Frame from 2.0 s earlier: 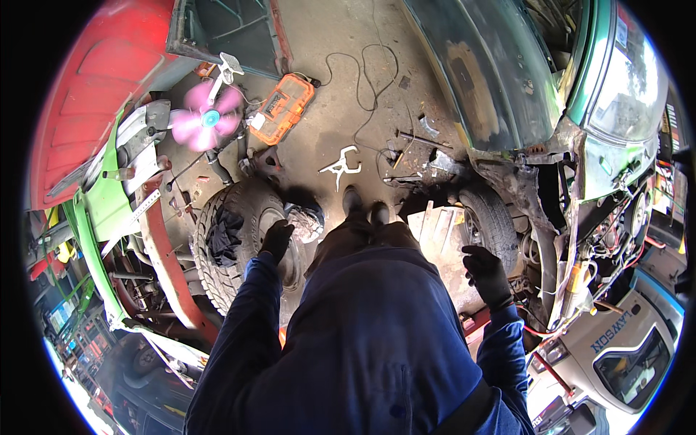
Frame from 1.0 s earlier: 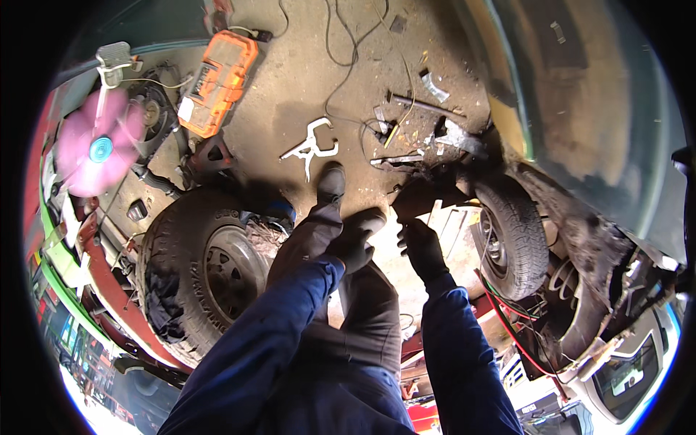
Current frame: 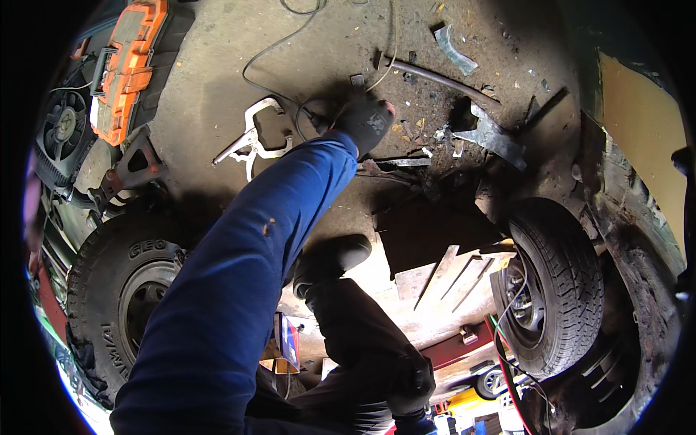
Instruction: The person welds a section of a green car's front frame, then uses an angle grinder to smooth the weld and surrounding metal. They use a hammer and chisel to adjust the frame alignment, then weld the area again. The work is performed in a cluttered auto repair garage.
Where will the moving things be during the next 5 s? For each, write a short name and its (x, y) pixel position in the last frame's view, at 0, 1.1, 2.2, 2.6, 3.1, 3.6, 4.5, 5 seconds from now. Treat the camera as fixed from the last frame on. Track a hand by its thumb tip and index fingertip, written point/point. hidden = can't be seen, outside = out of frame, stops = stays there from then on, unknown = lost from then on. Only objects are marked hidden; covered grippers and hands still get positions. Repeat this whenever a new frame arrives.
small red cutting disc: (389, 109) (209, 282) hidden hidden hidden hidden hidden hidden
left hand: (377, 119)/(381, 113) (202, 283)/(203, 242) unknown
right hand: (403, 367)/(406, 353) outside/(385, 427) outside/(612, 428) unknown

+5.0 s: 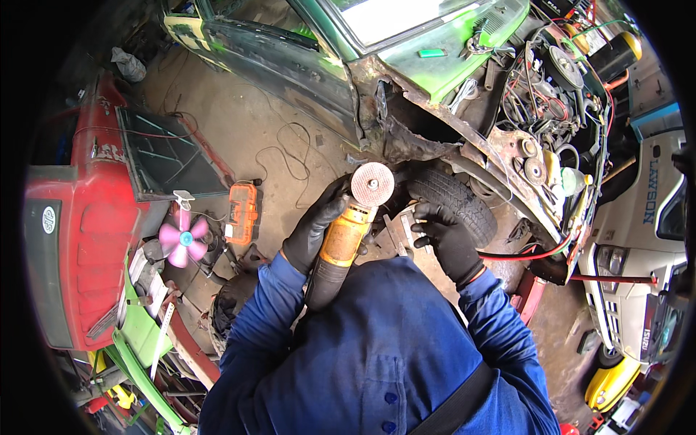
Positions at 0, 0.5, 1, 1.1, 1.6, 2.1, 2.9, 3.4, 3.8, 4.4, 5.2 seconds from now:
yellow angle grinder: (344, 239) (351, 243) (350, 246) (350, 247) (348, 245) (350, 242) (348, 249) (352, 244) (354, 239) (356, 235) (358, 231)
small red cutting disc: (373, 184) (385, 192) (385, 194) (386, 195) (382, 193) (384, 193) (381, 197) (386, 195) (389, 193) (392, 186) (392, 184)
small metal lock nut: hidden hidden hidden hidden (435, 209) (430, 198) (383, 196) hidden hidden hidden hidden
left hand: (343, 198)/(365, 184) (353, 203)/(375, 189) (355, 207)/(374, 189) (355, 207)/(374, 191) (352, 205)/(372, 193) (355, 204)/(375, 193) (353, 210)/(372, 206) (358, 206)/(376, 195) (362, 204)/(380, 197) (368, 191)/(384, 183) (369, 193)/(385, 181)
right hand: (423, 222)/(414, 209) (398, 186)/(394, 182) (396, 190)/(398, 198) (399, 192)/(401, 200) (433, 206)/(424, 178) (434, 209)/(432, 192) (392, 225)/(384, 199) (389, 208)/(395, 193) (393, 198)/(400, 187) (396, 191)/(405, 180) (400, 187)/(412, 182)

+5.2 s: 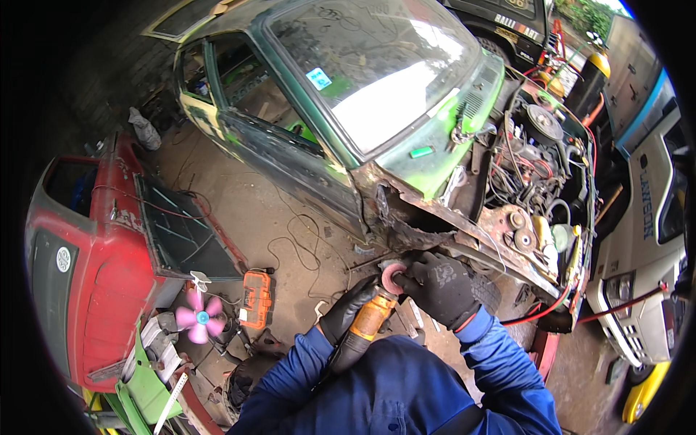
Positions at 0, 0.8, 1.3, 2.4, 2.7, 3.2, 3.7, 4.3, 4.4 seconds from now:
yellow angle grinder: (369, 320) (369, 324) (365, 330) (386, 270) (422, 264) (425, 262) (408, 250) (412, 232) (412, 228)
small red cutting disc: (396, 278) (397, 284) (397, 287) (397, 216) (421, 218) (393, 229) (382, 229) (390, 219) (391, 216)
small metal lock nut: hidden (398, 284) (399, 286) (401, 216) hidden hidden hidden hidden hidden
left hand: (376, 289)/(390, 276) (376, 293)/(390, 282) (371, 298)/(386, 286) (392, 251)/(368, 226) (419, 261)/(392, 243) (430, 278)/(430, 272) (414, 295)/(408, 267) (416, 275)/(415, 250) (415, 271)/(414, 245)
right hand: (401, 283)/(412, 277) (422, 296)/(415, 275) (389, 303)/(403, 273) (387, 311)/(418, 249) (421, 297)/(438, 247) (429, 277)/(429, 249) (393, 256)/(405, 246) (395, 232)/(411, 230) (396, 229)/(411, 229)

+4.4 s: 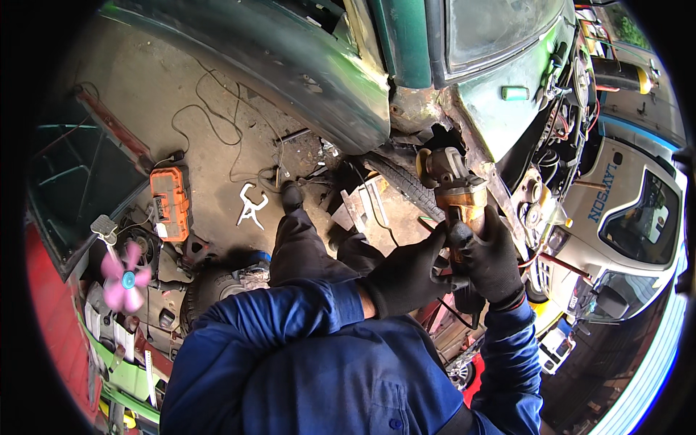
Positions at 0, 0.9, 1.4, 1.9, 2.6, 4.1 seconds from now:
yellow angle grinder: (463, 211) (458, 214) (452, 215) stops
left hand: (458, 282)/(452, 228) (445, 273)/(448, 234) (436, 261)/(441, 236) (440, 252)/(438, 237) (441, 251)/(441, 232) (444, 252)/(442, 232)
right hand: (453, 227)/(458, 208) (439, 233)/(455, 211) (428, 238)/(452, 210) stops

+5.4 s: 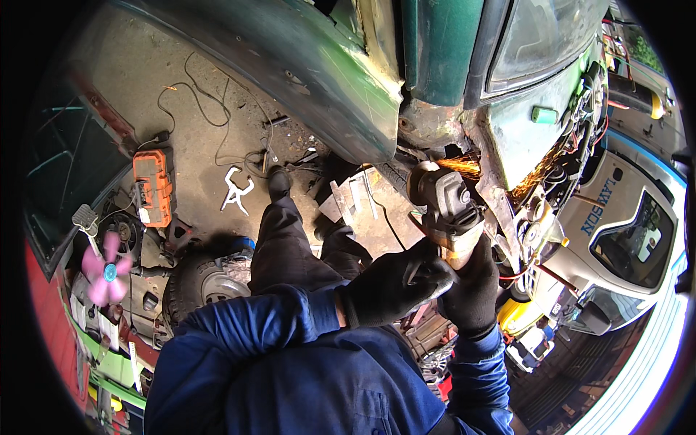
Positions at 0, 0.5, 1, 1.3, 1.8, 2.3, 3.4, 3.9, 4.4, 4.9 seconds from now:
yellow angle grinder: (455, 238) (457, 235) (457, 235) (458, 234) (460, 230) (464, 227) (460, 227) (458, 226) stops
left hand: (443, 285)/(442, 269) (449, 287)/(446, 266) (450, 284)/(448, 271) (452, 282)/(448, 269) (458, 279)/(451, 271) (461, 276)/(455, 263) (456, 275)/(451, 267) (453, 275)/(450, 268) (453, 272)/(445, 267) (451, 274)/(444, 262)
right hand: (427, 260)/(454, 225) (429, 259)/(454, 223) (431, 258)/(457, 221) (433, 260)/(456, 218) (438, 254)/(460, 220) (444, 254)/(465, 213) (437, 251)/(458, 220) (432, 250)/(456, 213) stops

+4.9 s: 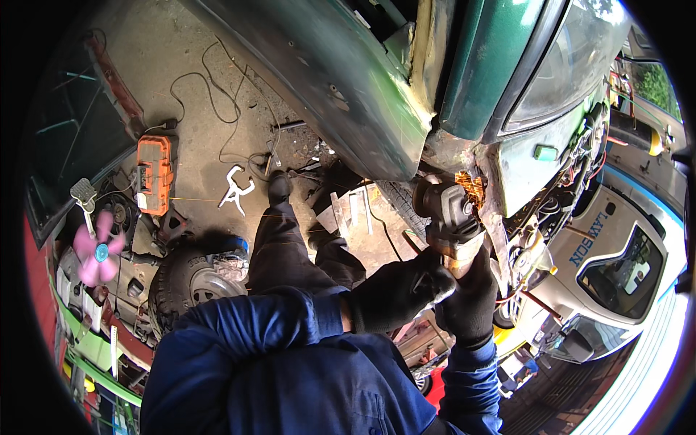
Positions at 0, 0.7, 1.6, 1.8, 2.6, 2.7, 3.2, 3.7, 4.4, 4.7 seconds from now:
yellow angle grinder: (456, 244) (447, 252) (471, 294) (467, 300) (212, 289) (210, 287) (209, 266) (219, 252) (236, 233) (239, 195)
small red cutting disc: (422, 196) (418, 199) (492, 253) (491, 260) (177, 265) (179, 264) (187, 238) (205, 219) (231, 199) (230, 171)
left hand: (449, 288)/(441, 279) (436, 302)/(432, 281) (428, 344)/(427, 315) (437, 339)/(436, 310) (244, 317)/(232, 313) (238, 314)/(228, 311) (229, 300)/(218, 293) (235, 292)/(221, 279) (239, 272)/(224, 264) (247, 222)/(235, 222)
right hand: (431, 266)/(457, 236) (421, 273)/(449, 242) (463, 314)/(474, 294) (460, 322)/(473, 296) (422, 153)/(417, 141) (424, 140)/(415, 132) (415, 143)/(414, 132) (421, 167)/(421, 150) (346, 283)/(351, 265) (355, 274)/(362, 260)

